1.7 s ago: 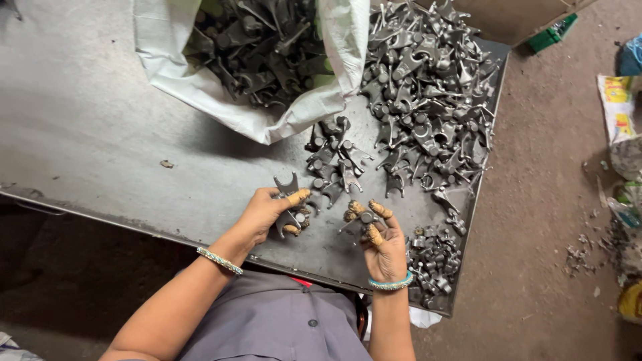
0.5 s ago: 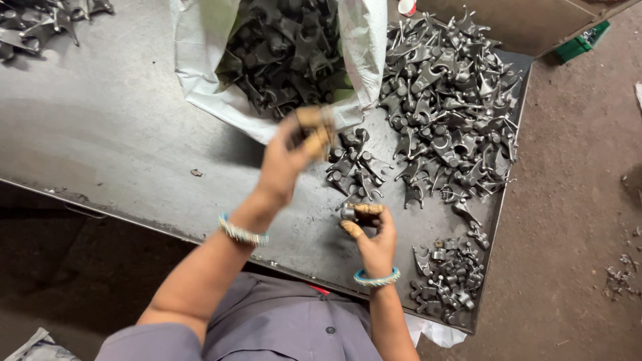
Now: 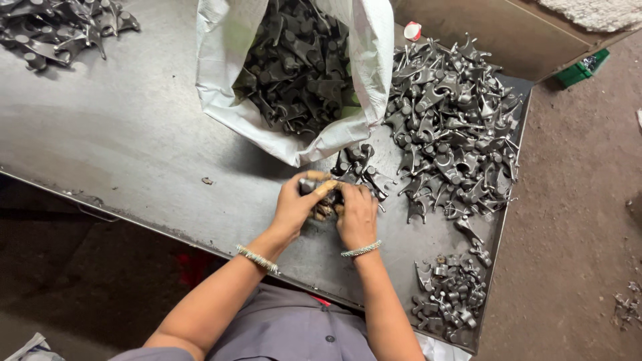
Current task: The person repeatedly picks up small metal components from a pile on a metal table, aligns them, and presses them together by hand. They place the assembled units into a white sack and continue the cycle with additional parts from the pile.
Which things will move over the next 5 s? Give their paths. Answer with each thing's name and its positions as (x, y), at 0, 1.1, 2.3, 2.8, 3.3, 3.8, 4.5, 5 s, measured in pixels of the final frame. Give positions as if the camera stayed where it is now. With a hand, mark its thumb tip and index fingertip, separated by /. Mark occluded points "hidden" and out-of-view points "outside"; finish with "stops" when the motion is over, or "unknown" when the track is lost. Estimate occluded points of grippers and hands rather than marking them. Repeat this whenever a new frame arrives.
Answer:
bunch of metal shift forks: (317, 193) (332, 240) (317, 229) (332, 252) (286, 93) hidden hidden hidden
metal shift fork: hidden hidden (355, 221) (359, 241) hidden hidden hidden hidden
bunch of metal shift forks: hidden hidden hidden hidden (353, 219) (359, 235) (327, 230) (322, 210)
metal shift fork: hidden (350, 186) (350, 186) (350, 186) (350, 186) (350, 186) (350, 186) (353, 209)
left hand: (330, 187)/(329, 180) (331, 210)/(346, 214) (309, 199)/(329, 210) (338, 225)/(349, 225) (297, 103)/(280, 74) (344, 225)/(345, 215) (313, 200)/(329, 209) (342, 199)/(330, 164)
right hand: (344, 208)/(344, 184) (365, 231)/(376, 216) (368, 221)/(375, 203) (367, 246)/(367, 231) (340, 223)/(364, 210) (372, 245)/(383, 223) (343, 233)/(351, 218) (345, 221)/(359, 215)

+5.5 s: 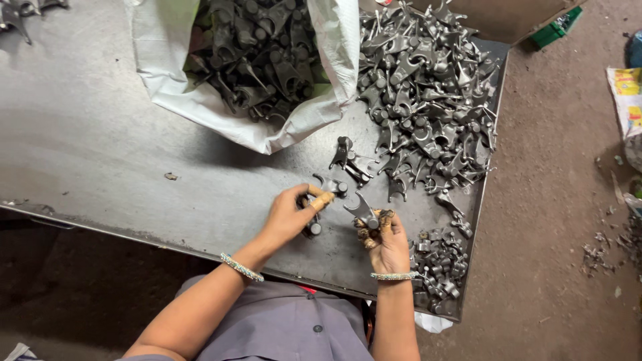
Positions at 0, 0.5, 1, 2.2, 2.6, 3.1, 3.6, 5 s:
bunch of metal shift forks: (311, 217) (298, 209) (311, 207) (285, 207) (302, 217) (300, 221) (308, 228) hidden
metal shift fork: (363, 213) (305, 202) hidden hidden hidden hidden hidden hidden
metal shift fork: (359, 172) (331, 185) (365, 199) hidden hidden hidden hidden hidden
metal shift fork: hidden (355, 167) (355, 167) (326, 195) (353, 200) (374, 207) hidden hidden
metal shift fork: hidden hidden hidden hidden hidden hidden (408, 178) (339, 220)
left hand: (328, 201)/(326, 196) (282, 177)/(307, 191) (299, 178)/(320, 193) (266, 170)/(299, 187) (286, 181)/(323, 196) (287, 186)/(318, 200) (300, 192)/(333, 204) (329, 201)/(339, 200)
right hand: (384, 214)/(376, 213) (334, 198)/(341, 180) (376, 210)/(368, 200) (329, 202)/(328, 180) (349, 210)/(357, 184) (387, 211)/(378, 205) (409, 190)/(410, 165) (369, 211)/(370, 206)

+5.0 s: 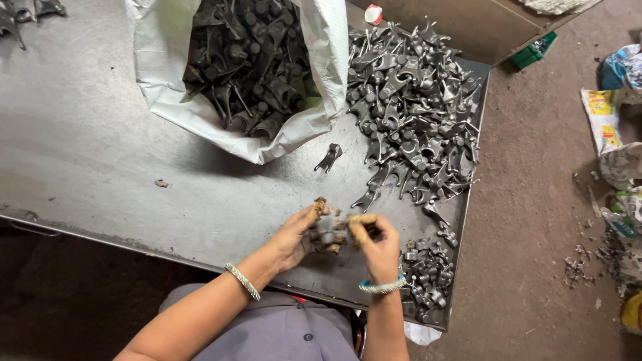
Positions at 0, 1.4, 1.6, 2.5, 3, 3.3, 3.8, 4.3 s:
metal shift fork: (329, 157) (314, 213) (315, 215) hidden hidden hidden hidden hidden
bunch of metal shift forks: hidden hidden hidden hidden (283, 258) (277, 255) (303, 240) (314, 238)
metal shift fork: hidden hidden hidden hidden hidden hidden (377, 225) (344, 253)
left hand: (319, 211)/(329, 209) (320, 227)/(314, 213) (317, 221)/(322, 218) (303, 246)/(295, 242) (293, 250)/(292, 242) (290, 246)/(288, 239) (312, 247)/(313, 222) (322, 248)/(327, 205)
right hand: (358, 220)/(359, 216) (370, 243)/(374, 216) (345, 241)/(350, 220) (395, 76)/(420, 58) (363, 119)/(382, 103) (319, 165)/(330, 145) (365, 227)/(375, 211) (352, 258)/(369, 244)

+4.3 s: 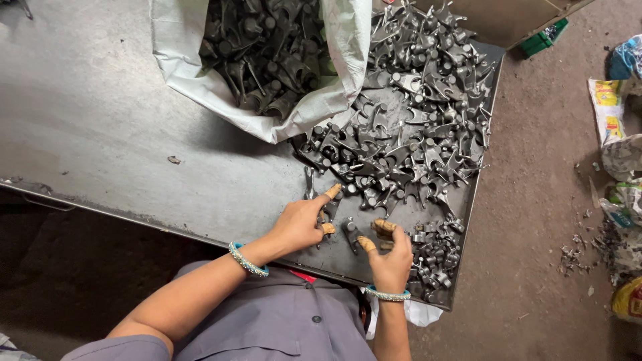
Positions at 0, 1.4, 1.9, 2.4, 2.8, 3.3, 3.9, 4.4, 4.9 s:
bunch of metal shift forks: (323, 219) (292, 219) (311, 227) (261, 61) hidden hidden hidden hidden hidden
metal shift fork: (310, 183) (310, 183) (310, 183) (310, 183) (310, 183) (305, 192) (326, 202) (342, 212) (458, 296)
metal shift fork: hidden (353, 219) (344, 227) (348, 230) (482, 272) hidden hidden hidden hidden
left hand: (331, 229)/(337, 187) (289, 196)/(299, 197) (315, 212)/(324, 208) (250, 34)/(255, 18) (312, 168)/(297, 156) (305, 175)/(301, 170) (306, 189)/(309, 187) (321, 203)/(322, 200) (356, 178)/(354, 162)
right hand: (360, 239)/(377, 226) (355, 227)/(359, 210) (358, 231)/(354, 207) (361, 237)/(369, 208) (483, 275)/(504, 267) (492, 266)/(507, 263) (336, 216)/(333, 205) (347, 228)/(349, 213) (445, 299)/(452, 299)

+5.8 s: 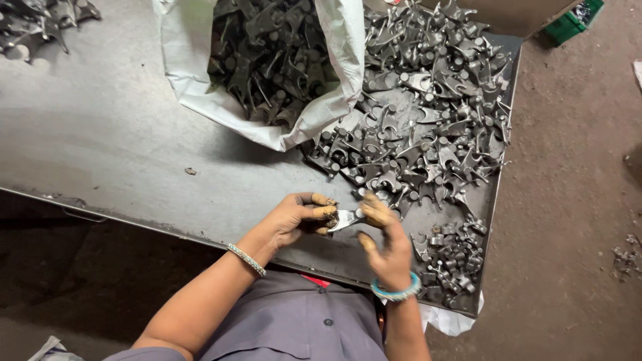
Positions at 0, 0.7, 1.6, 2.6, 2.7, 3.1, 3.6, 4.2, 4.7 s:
metal shift fork: hidden hidden hidden (363, 172) (357, 170) (347, 224) (350, 221) (313, 219) (309, 218)
metal shift fork: hidden hidden hidden hidden hidden hidden hidden (383, 206) (380, 224)
left hand: (327, 208)/(331, 204) (327, 212)/(337, 219) (330, 211)/(337, 220) (369, 173)/(363, 165) (370, 174)/(360, 168) (332, 209)/(338, 207) (326, 212)/(334, 214) (318, 194)/(330, 206) (311, 192)/(323, 204)
right hand: (363, 236)/(372, 211) (365, 230)/(372, 218) (359, 238)/(371, 220) (537, 299)/(549, 305) (520, 274)/(532, 274) (362, 233)/(372, 209) (364, 237)/(370, 221) (365, 216)/(385, 200) (382, 230)/(389, 224)

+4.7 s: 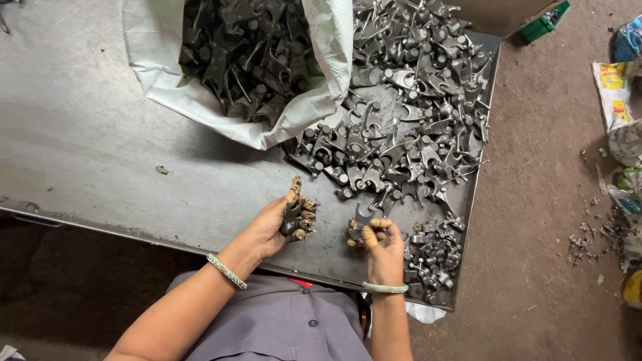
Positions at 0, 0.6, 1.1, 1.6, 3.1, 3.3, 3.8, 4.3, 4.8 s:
metal shift fork: (291, 217) (299, 209) (289, 202) (290, 202) (294, 208) (290, 212) (263, 202) (281, 213) (288, 215)
metal shift fork: (362, 223) (304, 226) (297, 218) (301, 223) hidden hidden hidden hidden hidden
metal shift fork: hidden (348, 200) (343, 232) (369, 226) (342, 246) (365, 253) (463, 349) hidden hidden
left hand: (292, 190)/(305, 203) (302, 195)/(321, 204) (291, 182)/(326, 188) (292, 180)/(334, 194) (301, 182)/(331, 181) (298, 183)/(330, 186) (269, 169)/(306, 179) (285, 183)/(320, 201) (292, 190)/(324, 207)
right hand: (365, 228)/(371, 222) (342, 210)/(349, 195) (345, 243)/(359, 236) (380, 239)/(378, 228) (347, 255)/(357, 242) (370, 266)/(383, 256) (453, 358)/(473, 344) (436, 286)/(438, 272) (380, 218)/(363, 214)

